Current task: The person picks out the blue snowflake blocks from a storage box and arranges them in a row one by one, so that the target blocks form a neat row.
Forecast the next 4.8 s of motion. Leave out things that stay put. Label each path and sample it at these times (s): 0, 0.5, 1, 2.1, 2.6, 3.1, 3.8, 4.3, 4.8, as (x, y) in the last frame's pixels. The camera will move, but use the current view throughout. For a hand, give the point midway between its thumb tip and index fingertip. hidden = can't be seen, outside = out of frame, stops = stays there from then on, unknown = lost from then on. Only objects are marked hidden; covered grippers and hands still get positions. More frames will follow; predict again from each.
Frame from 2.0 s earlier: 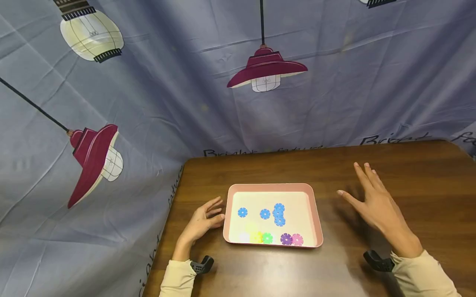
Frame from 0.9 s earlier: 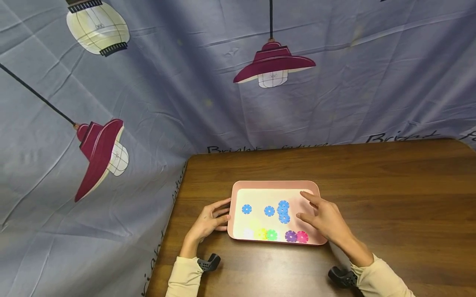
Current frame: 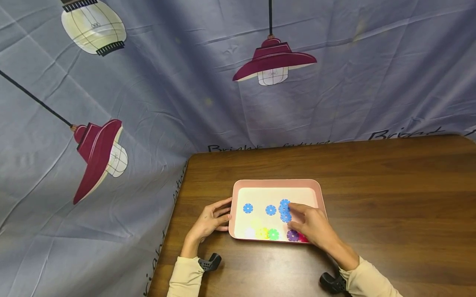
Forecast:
blue snowflake block: (286, 217) (286, 217) (286, 216) (286, 214) (286, 212) (292, 209) (333, 192) (342, 199) (343, 203)
right hand: (294, 215) (292, 214) (290, 214) (290, 216) (289, 215) (294, 209) (337, 191) (347, 198) (348, 203)

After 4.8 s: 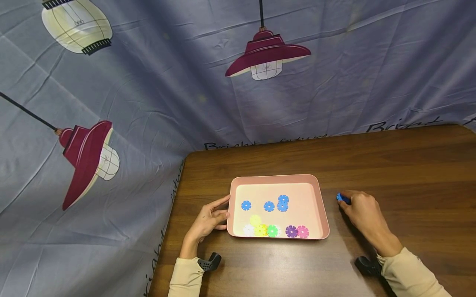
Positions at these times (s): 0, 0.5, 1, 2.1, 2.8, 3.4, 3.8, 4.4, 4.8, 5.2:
right hand: (346, 197) (346, 198) (346, 197) (347, 197) (346, 197) (343, 185) (331, 186) (313, 190) (304, 194) (295, 200)

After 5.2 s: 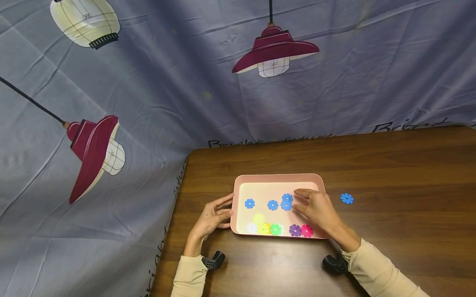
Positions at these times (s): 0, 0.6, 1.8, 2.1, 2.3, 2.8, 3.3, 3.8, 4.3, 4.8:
blue snowflake block: (286, 205) (286, 205) (286, 205) (286, 205) (287, 204) (303, 194) (331, 185) (357, 187) (368, 191) (367, 195)
right hand: (299, 199) (291, 205) (289, 205) (289, 205) (290, 204) (306, 194) (335, 185) (362, 186) (373, 191) (372, 195)

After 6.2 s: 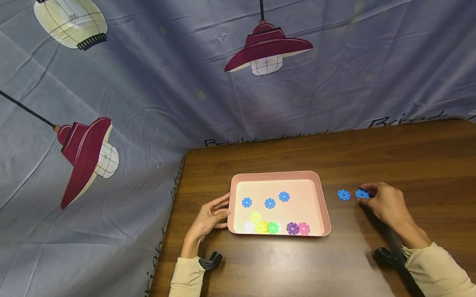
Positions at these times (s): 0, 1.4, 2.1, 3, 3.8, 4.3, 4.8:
right hand: (365, 195) (354, 176) (332, 178) (304, 185) (292, 194) (287, 197) (288, 197)

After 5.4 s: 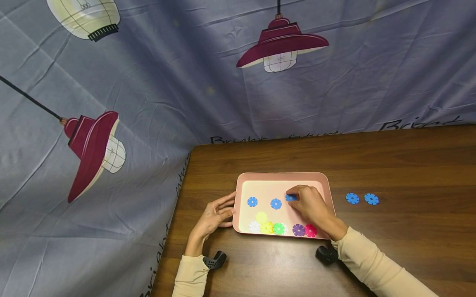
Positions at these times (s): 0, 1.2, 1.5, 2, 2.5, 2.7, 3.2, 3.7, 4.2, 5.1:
blue snowflake block: (291, 197) (291, 197) (291, 197) (291, 195) (291, 195) (292, 195) (311, 185) (343, 181) (380, 185) (390, 196)
right hand: (294, 198) (295, 197) (295, 198) (296, 196) (295, 195) (296, 195) (313, 185) (346, 180) (385, 183) (395, 196)

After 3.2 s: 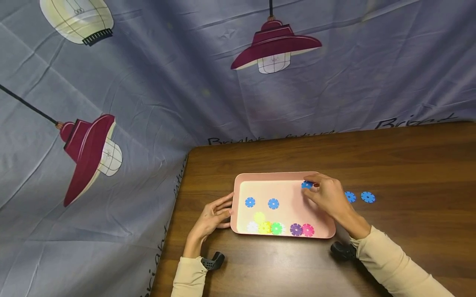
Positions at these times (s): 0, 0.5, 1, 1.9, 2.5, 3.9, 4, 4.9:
blue snowflake block: (307, 185) (338, 180) (375, 184) (385, 194) (384, 197) hidden hidden (384, 198)
right hand: (309, 185) (342, 179) (380, 182) (390, 195) (389, 196) (362, 180) (354, 179) (310, 185)

